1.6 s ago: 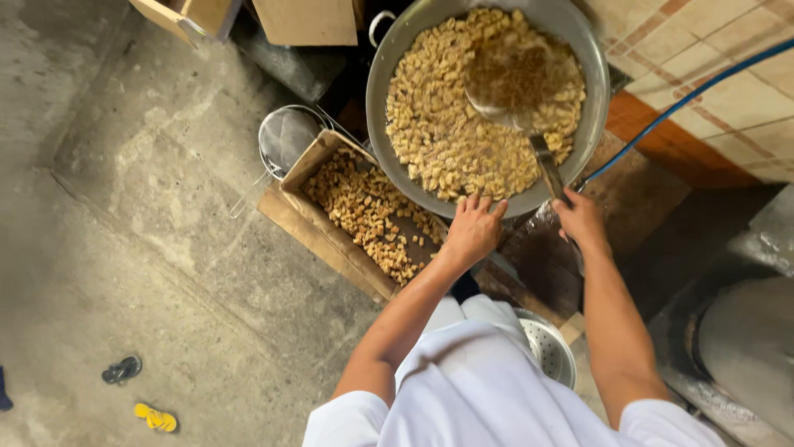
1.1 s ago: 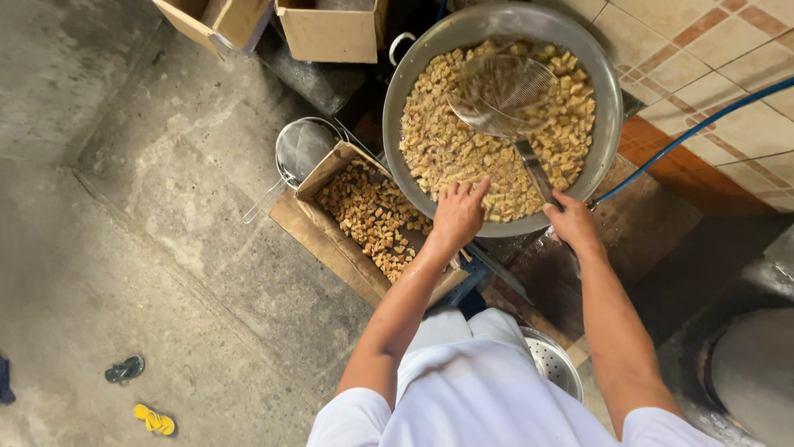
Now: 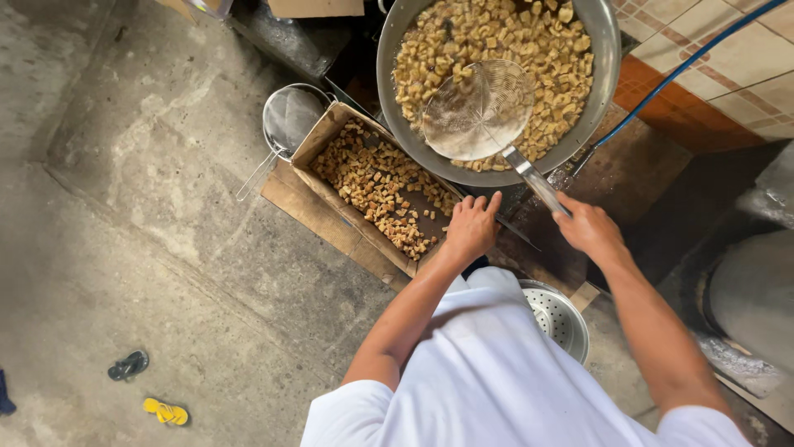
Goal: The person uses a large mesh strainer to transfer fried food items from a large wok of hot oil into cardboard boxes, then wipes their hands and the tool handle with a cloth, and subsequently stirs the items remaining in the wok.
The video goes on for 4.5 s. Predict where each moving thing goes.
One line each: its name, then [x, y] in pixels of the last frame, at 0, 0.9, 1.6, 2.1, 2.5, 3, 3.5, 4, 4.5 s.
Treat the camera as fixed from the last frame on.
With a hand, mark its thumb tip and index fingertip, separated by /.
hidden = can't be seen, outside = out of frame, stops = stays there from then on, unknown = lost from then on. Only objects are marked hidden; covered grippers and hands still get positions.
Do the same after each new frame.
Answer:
large wire mesh skimmer with long handle: [489, 124] [563, 127] [559, 67] [517, 55] [480, 87] [481, 112] [520, 149] [551, 131] [574, 90]
left hand: [493, 226]/[497, 192] [544, 241]/[558, 209] [550, 195]/[557, 160] [531, 178]/[536, 142] [499, 200]/[499, 167] [496, 229]/[498, 199] [516, 244]/[522, 212] [539, 241]/[549, 212] [558, 203]/[566, 171]
right hand: [557, 216]/[562, 195] [578, 240]/[591, 223] [578, 172]/[587, 158] [552, 147]/[558, 134] [531, 172]/[536, 155] [553, 204]/[555, 183] [588, 250]/[593, 225] [586, 237]/[595, 219] [603, 190]/[613, 175]

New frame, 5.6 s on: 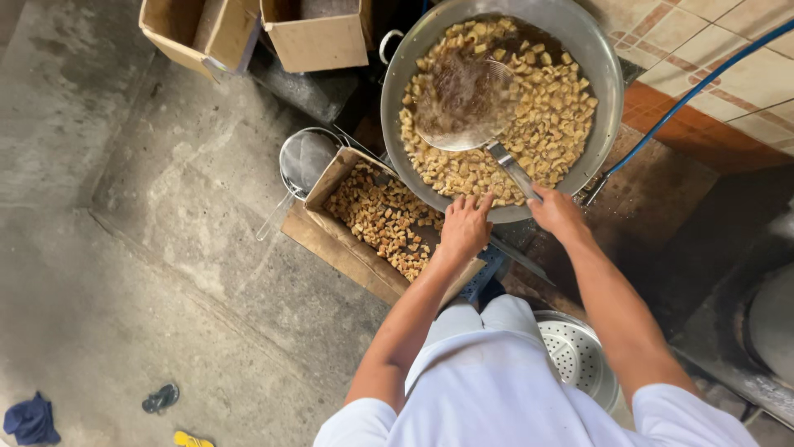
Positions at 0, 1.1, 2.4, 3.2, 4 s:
large wire mesh skimmer with long handle: [475, 122] [513, 180] [545, 114] [487, 134] [516, 184]
left hand: [489, 227]/[491, 191] [501, 278]/[509, 247] [525, 234]/[533, 200] [487, 260]/[490, 228] [511, 279]/[516, 249]
right hand: [529, 200]/[534, 182] [564, 276]/[571, 255] [576, 210]/[585, 196] [545, 222]/[550, 202] [582, 277]/[587, 253]

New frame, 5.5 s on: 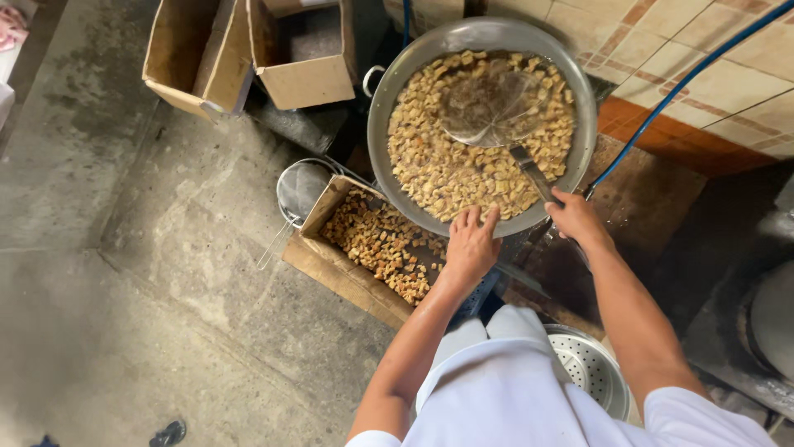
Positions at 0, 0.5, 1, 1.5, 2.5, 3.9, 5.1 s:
large wire mesh skimmer with long handle: [501, 123] [463, 157] [471, 185] [496, 205] [555, 164] [496, 131] [469, 160]
left hand: [499, 243]/[497, 204] [480, 267]/[477, 231] [492, 290]/[496, 256] [497, 302]/[499, 267] [485, 290]/[479, 254] [465, 264]/[452, 232] [479, 266]/[466, 236]
right hand: [545, 205]/[551, 190] [524, 234]/[527, 215] [531, 254]/[534, 235] [540, 283]/[548, 268] [551, 249]/[562, 244] [562, 228]/[572, 218] [549, 233]/[552, 234]

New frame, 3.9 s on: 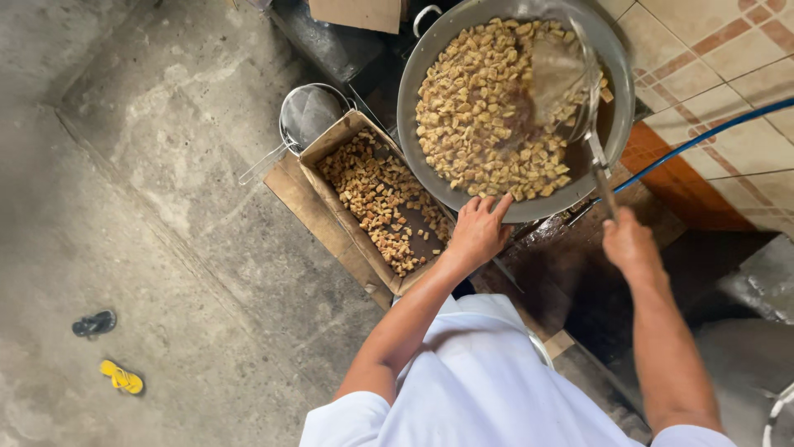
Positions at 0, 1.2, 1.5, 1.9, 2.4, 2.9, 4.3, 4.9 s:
large wire mesh skimmer with long handle: [577, 106] [534, 128] [538, 99] [521, 45] [542, 135] [541, 149] [524, 132] [535, 159]
left hand: [508, 229]/[508, 193] [520, 236]/[518, 201] [518, 229]/[512, 195] [519, 225]/[513, 191] [519, 231]/[517, 197] [523, 246]/[521, 212] [454, 266]/[465, 238] [449, 284]/[458, 255]
right hand: [608, 223]/[619, 217] [590, 225]/[589, 227] [602, 190]/[612, 186] [615, 105]/[613, 83] [687, 204]/[685, 194] [605, 245]/[603, 242] [488, 243]/[496, 238] [495, 253]/[502, 249]

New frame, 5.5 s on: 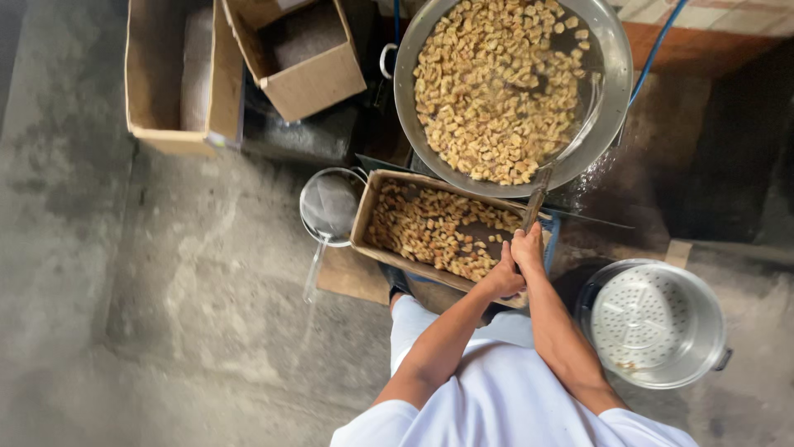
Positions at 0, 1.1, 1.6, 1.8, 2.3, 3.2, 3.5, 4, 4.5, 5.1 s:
large wire mesh skimmer with long handle: [571, 139] [496, 135] [496, 178] [468, 158] [436, 152] [470, 215] [436, 199] [416, 180] [410, 208] [385, 226]
left hand: [539, 281]/[502, 238] [455, 297]/[450, 258] [410, 289]/[419, 253] [381, 270]/[389, 231] [353, 277]/[353, 232] [328, 295]/[351, 257] [296, 253]/[320, 222] [281, 250]/[299, 210] [251, 307]/[295, 260] [274, 324]/[302, 291]
right hand: [521, 228]/[530, 223] [450, 239]/[471, 229] [421, 246]/[435, 247] [399, 226]/[410, 229] [368, 230]/[374, 232] [360, 254]/[377, 260] [343, 223]/[354, 226] [320, 215]/[324, 217] [313, 261]/[326, 265] [305, 284]/[325, 290]

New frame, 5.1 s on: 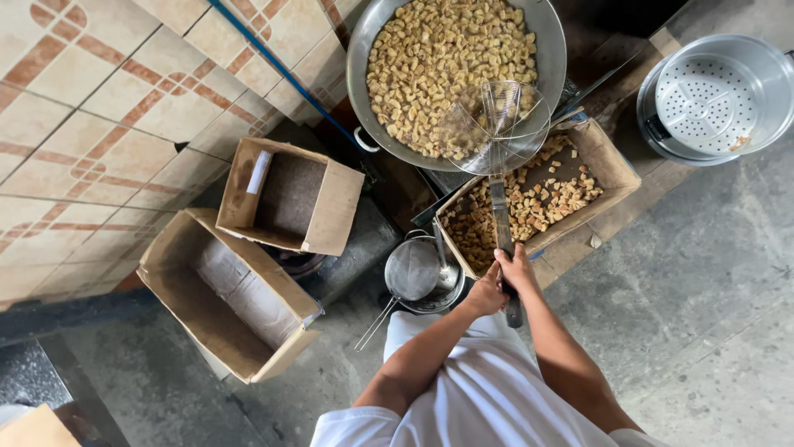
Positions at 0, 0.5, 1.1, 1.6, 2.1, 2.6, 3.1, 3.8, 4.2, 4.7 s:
large wire mesh skimmer with long handle: [498, 147] [521, 141] [530, 96] [534, 53] [531, 20] outside outside [457, 9] [467, 8] [512, 1]
left hand: [507, 298]/[495, 260] [500, 269]/[504, 251] [551, 202]/[545, 176] [568, 168]/[557, 144] [543, 113]/[533, 89] [546, 82]/[528, 64] [549, 64]/[528, 50] [539, 66]/[519, 51] [544, 75]/[525, 62] [571, 49]/[550, 36]
right hand: [494, 245]/[510, 238] [543, 233]/[555, 213] [579, 181]/[582, 166] [584, 125]/[585, 112] [582, 83]/[582, 74] [577, 30]/[575, 22] outside [537, 8]/[528, 3] [558, 3]/outside outside

